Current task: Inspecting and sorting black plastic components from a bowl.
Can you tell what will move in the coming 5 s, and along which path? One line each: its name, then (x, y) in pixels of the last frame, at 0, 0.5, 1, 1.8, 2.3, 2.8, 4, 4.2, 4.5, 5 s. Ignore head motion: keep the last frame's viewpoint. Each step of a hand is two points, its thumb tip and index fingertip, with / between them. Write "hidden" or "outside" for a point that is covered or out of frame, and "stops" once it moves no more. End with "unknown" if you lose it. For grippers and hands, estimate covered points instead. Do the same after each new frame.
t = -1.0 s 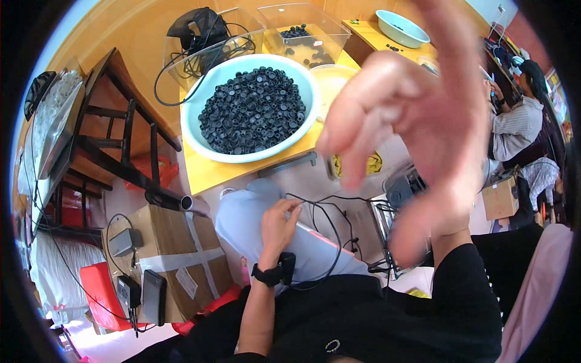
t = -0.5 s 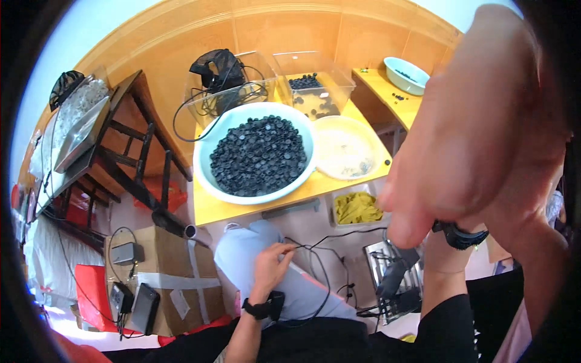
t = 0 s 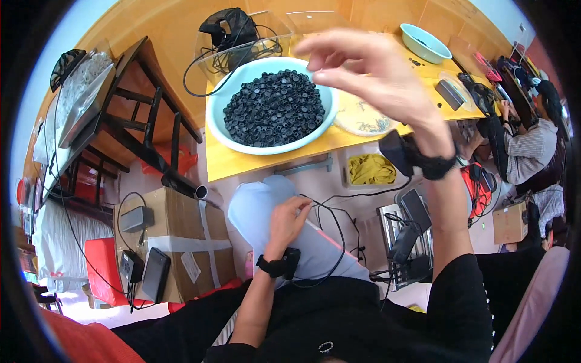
small round black plastic piece: hidden hidden (287, 178) (290, 203) (289, 207) (288, 206) (280, 127) (266, 119) (272, 125) (296, 174)
small round black plastic cap: hidden hidden hidden hidden hidden hidden (291, 102) (297, 94) (304, 100) (303, 164)
left hand: (311, 207)/(311, 202) (308, 207)/(308, 202) (281, 194)/(289, 185) (285, 203)/(287, 197) (285, 208)/(287, 201) (283, 207)/(286, 201) (276, 108)/(282, 112) (263, 99)/(268, 104) (260, 105)/(277, 111) (294, 162)/(305, 156)
right hand: (324, 88)/(304, 58) (292, 134)/(288, 127) (295, 181)/(288, 171) (285, 109)/(278, 110) (278, 114)/(266, 109) (275, 97)/(275, 99) (296, 104)/(290, 99) (308, 95)/(298, 90) (315, 101)/(304, 95) (310, 167)/(308, 157)

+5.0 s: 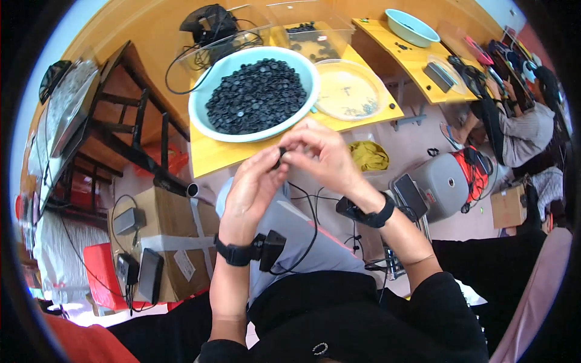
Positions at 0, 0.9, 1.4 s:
small round black plastic piece: (277, 162) (299, 191) (295, 190)
small round black plastic cap: (282, 152) (299, 189) (296, 188)
left hand: (273, 150)/(285, 143) (293, 189)/(300, 184) (290, 189)/(298, 184)
right hand: (290, 154)/(287, 144) (331, 96)/(328, 96) (337, 91)/(335, 92)

